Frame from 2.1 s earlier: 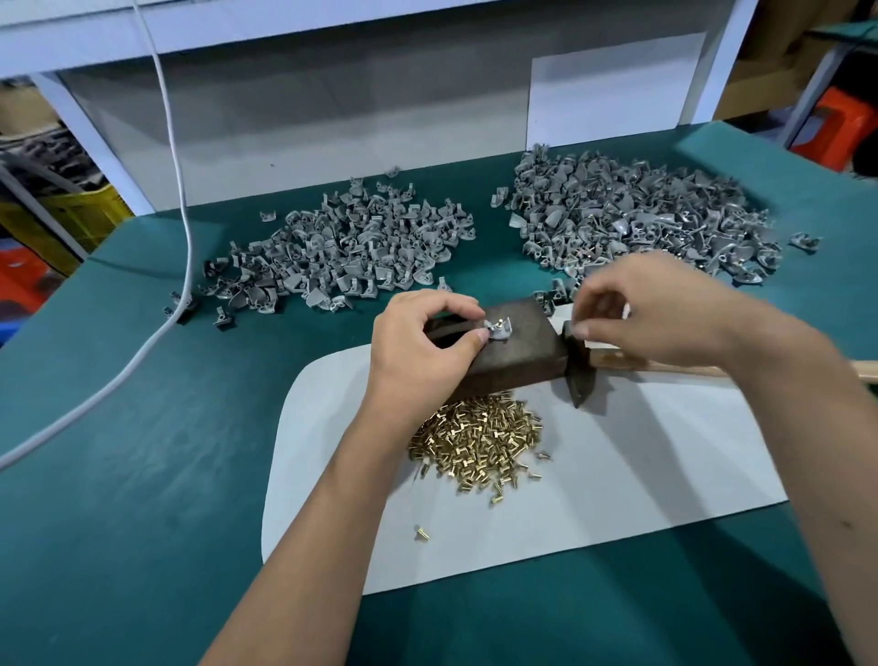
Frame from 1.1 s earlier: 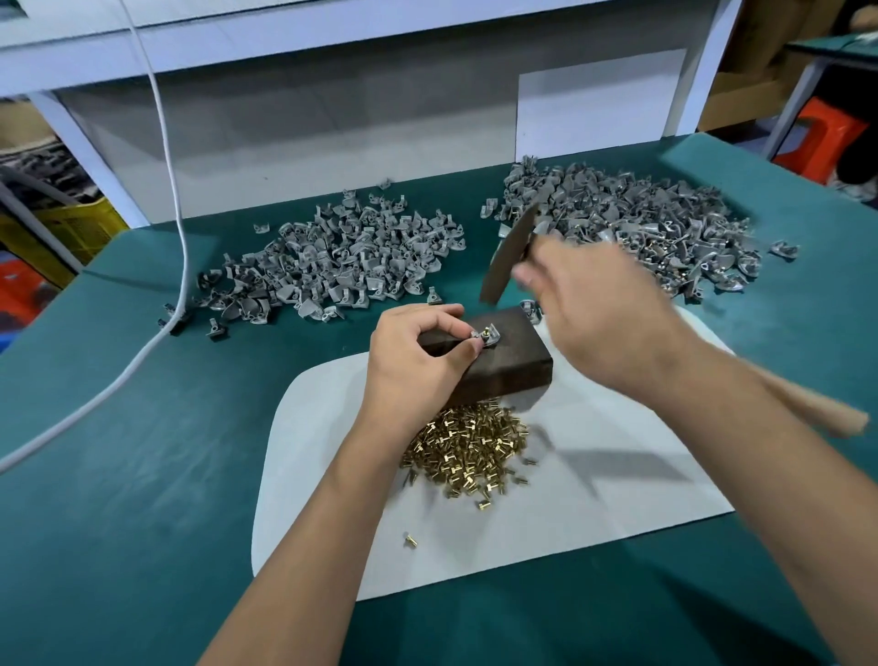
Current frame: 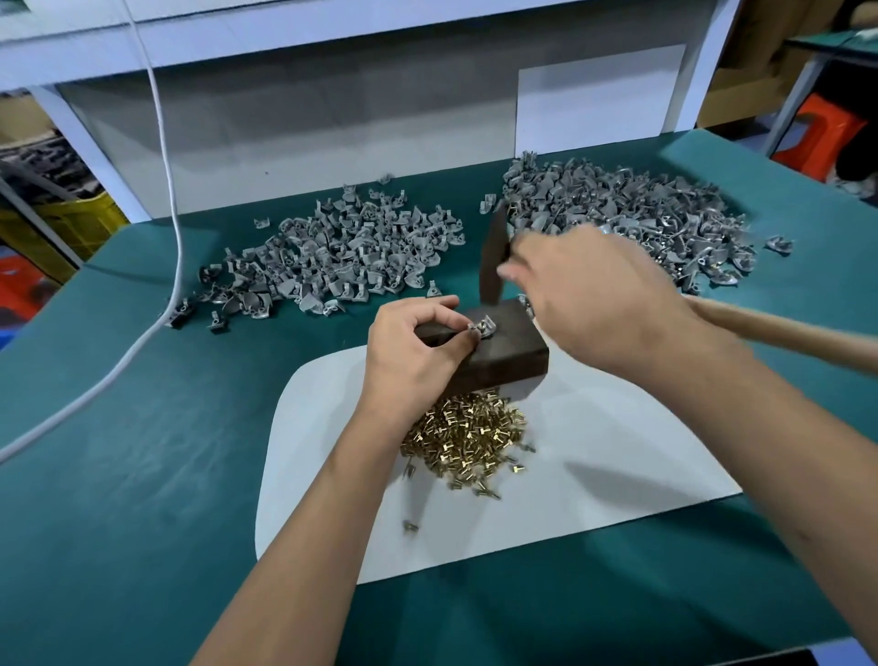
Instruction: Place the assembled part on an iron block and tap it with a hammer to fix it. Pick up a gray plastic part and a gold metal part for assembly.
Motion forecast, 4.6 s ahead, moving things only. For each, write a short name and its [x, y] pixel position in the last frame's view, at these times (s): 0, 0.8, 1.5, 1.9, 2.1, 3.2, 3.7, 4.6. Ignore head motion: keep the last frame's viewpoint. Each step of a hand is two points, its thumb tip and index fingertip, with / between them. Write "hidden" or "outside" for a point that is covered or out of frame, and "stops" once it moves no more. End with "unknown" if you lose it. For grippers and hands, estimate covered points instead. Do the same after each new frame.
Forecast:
wooden-handled hammer: [494, 254] [487, 280] [562, 363] [669, 358] stops
small gray plastic part: [484, 327] [483, 332] [480, 326] [476, 322] [527, 280] hidden hidden hidden
left hand: [475, 336]/[470, 333] [472, 337]/[470, 333] [467, 327]/[472, 332] [463, 317]/[468, 323] [407, 288]/[422, 300] [359, 305]/[362, 292] [362, 325]/[359, 300] [347, 301]/[349, 285]
right hand: [507, 252]/[520, 261] [492, 282]/[512, 294] [574, 359]/[575, 350] [473, 326]/[464, 312] [517, 290]/[515, 276] [369, 297]/[346, 268] [353, 355]/[334, 339] [376, 393]/[373, 405]

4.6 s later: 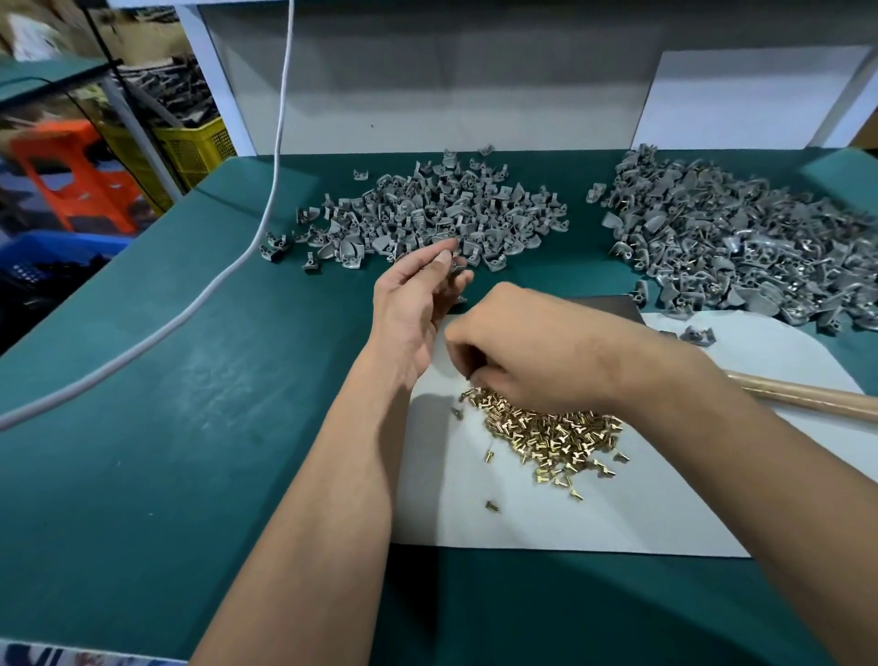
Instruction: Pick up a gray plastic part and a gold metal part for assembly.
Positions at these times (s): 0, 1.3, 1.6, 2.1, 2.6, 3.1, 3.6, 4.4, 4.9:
small gray plastic part: [457, 264] [575, 289] [576, 290] [582, 296] [576, 294] [585, 285] [585, 288] [589, 295] [589, 298]
left hand: [450, 266]/[454, 250] [573, 311]/[568, 275] [579, 313]/[573, 277] [579, 322]/[582, 289] [575, 318]/[576, 282] [577, 300]/[576, 258] [587, 314]/[577, 270] [582, 315]/[592, 292] [583, 309]/[585, 294]
right hand: [477, 364]/[474, 375] [594, 290]/[587, 277] [593, 292]/[588, 282] [599, 299]/[593, 294] [600, 302]/[591, 290] [606, 287]/[600, 288] [607, 284]/[601, 285] [613, 291]/[606, 293] [611, 294]/[604, 292]

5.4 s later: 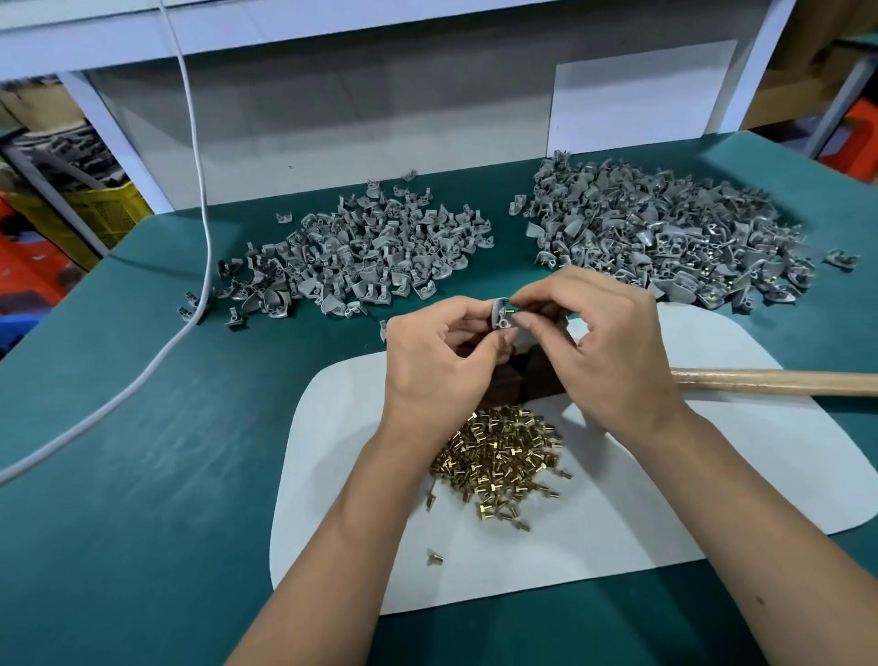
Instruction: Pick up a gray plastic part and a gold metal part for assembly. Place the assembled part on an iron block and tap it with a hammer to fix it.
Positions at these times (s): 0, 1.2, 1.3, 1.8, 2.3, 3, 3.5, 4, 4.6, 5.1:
wooden-handled hammer: [727, 380] [727, 380] [727, 380] [727, 380] [625, 375] [542, 283] [523, 283] [526, 261] [529, 269] [524, 290]
small gray plastic part: [502, 314] [501, 315] [501, 318] [501, 322] [507, 338] stops
left hand: [510, 333]/[507, 313] [506, 337]/[501, 315] [506, 341]/[501, 320] [509, 346]/[499, 324] [503, 344]/[500, 328] [502, 349]/[502, 344] stops
right hand: [522, 310]/[520, 301] [520, 314]/[517, 317] [520, 317]/[519, 322] [515, 325]/[512, 328] [630, 398]/[621, 366] [560, 279]/[577, 318] [529, 280]/[540, 297] [537, 257]/[548, 275] [543, 262]/[556, 277] [528, 288]/[545, 305]

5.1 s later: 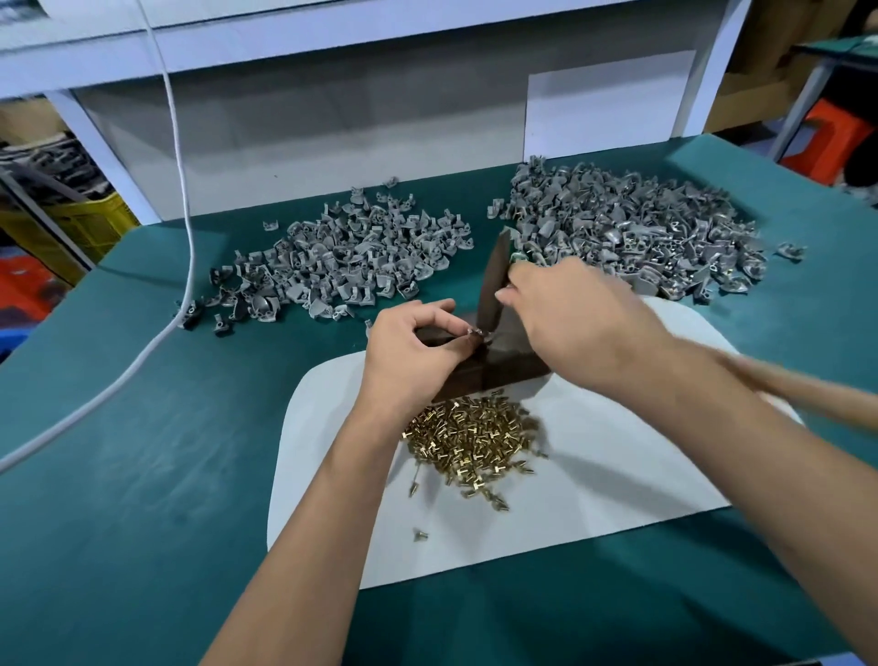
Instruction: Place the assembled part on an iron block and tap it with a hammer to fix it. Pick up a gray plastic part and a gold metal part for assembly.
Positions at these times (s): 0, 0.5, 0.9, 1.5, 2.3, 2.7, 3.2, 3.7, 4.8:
wooden-handled hammer: [494, 284] [526, 284] [571, 361] [676, 354] stops
small gray plastic part: hidden hidden hidden hidden hidden hidden [363, 300] [429, 296] [475, 313]
small gold rivet: hidden hidden hidden hidden [386, 447] [385, 448] [386, 444] hidden [484, 321]
left hand: [476, 340]/[474, 335] [476, 338]/[474, 333] [473, 331]/[480, 333] [469, 321]/[475, 327] [359, 339]/[368, 319] [378, 326]/[373, 313] [372, 304]/[363, 317] [426, 291]/[422, 285] [481, 336]/[472, 303]
right hand: [500, 284]/[518, 299] [526, 285]/[547, 301] [588, 371]/[592, 360] [483, 333]/[478, 318] [380, 376]/[369, 371] [387, 440]/[381, 428] [376, 429]/[374, 430] [509, 311]/[496, 304] [489, 316]/[499, 306]

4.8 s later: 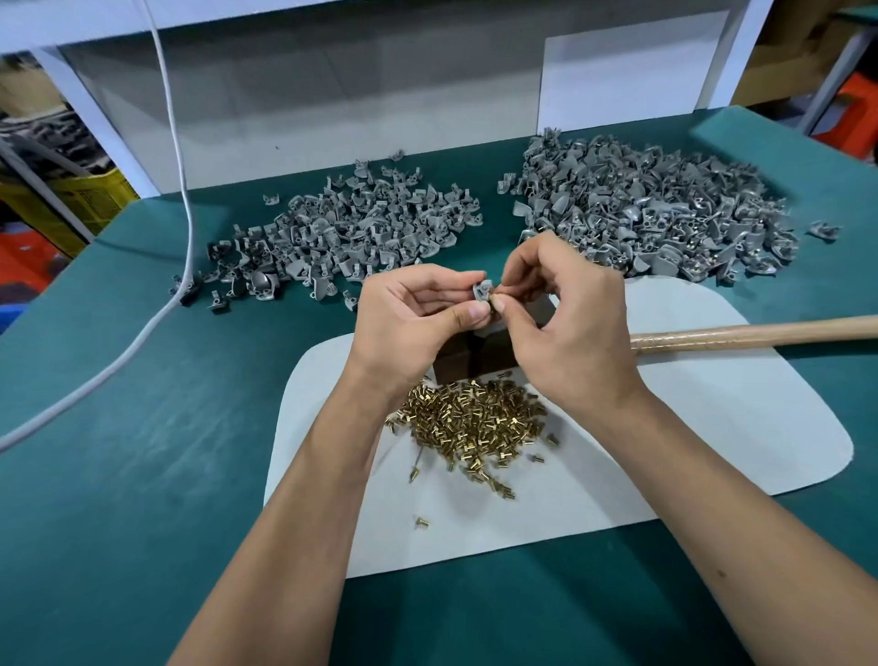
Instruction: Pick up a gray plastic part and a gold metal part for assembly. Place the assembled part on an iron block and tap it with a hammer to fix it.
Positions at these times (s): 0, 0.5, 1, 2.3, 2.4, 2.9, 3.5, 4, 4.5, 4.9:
wooden-handled hammer: [707, 338] [707, 338] [707, 338] [707, 338] [707, 338] [599, 328] [513, 203] [501, 256] [510, 204] [493, 254]
small gray plastic part: [483, 291] [483, 289] [489, 277] [486, 275] [480, 270] [483, 309] stops
left hand: [489, 316]/[480, 281] [486, 314]/[479, 280] [488, 294]/[482, 269] [484, 293]/[483, 263] [467, 283]/[467, 251] [468, 308]/[475, 301] [469, 310]/[470, 309] stops
right hand: [498, 295]/[509, 284] [501, 295]/[507, 273] [511, 280]/[508, 278] [529, 265]/[523, 269] [561, 282]/[558, 287] [617, 333]/[612, 329] [520, 217]/[529, 243] [511, 263]/[527, 281] [516, 219]/[530, 236] [502, 249]/[516, 260]

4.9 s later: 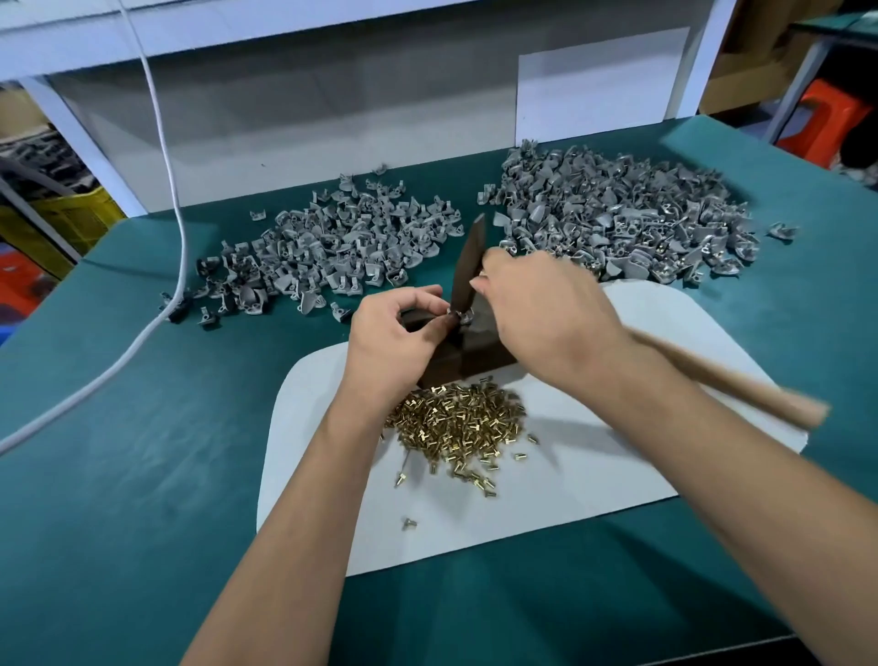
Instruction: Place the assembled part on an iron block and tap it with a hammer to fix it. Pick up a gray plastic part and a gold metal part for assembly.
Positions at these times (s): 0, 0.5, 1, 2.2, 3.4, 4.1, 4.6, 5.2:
wooden-handled hammer: [468, 265] [471, 235] [541, 260] [547, 351] stops
small gray plastic part: [462, 316] [463, 314] [462, 313] [536, 238] hidden hidden hidden hidden
pile of gray plastic parts: [343, 247] [343, 247] [343, 247] [343, 247] [335, 238] [373, 246] [352, 247] [352, 247]
left hand: [450, 321]/[451, 317] [451, 320]/[452, 316] [450, 314]/[452, 319] [440, 302]/[446, 292] [302, 264]/[252, 259] [355, 219]/[351, 228] [349, 315]/[343, 310] [368, 328]/[354, 315]
right hand: [478, 260]/[493, 269] [481, 235]/[494, 248] [545, 274]/[552, 290] [527, 248]/[530, 215] [399, 251]/[420, 222] [387, 239]/[391, 236] [378, 321]/[369, 319] [391, 523]/[377, 504]

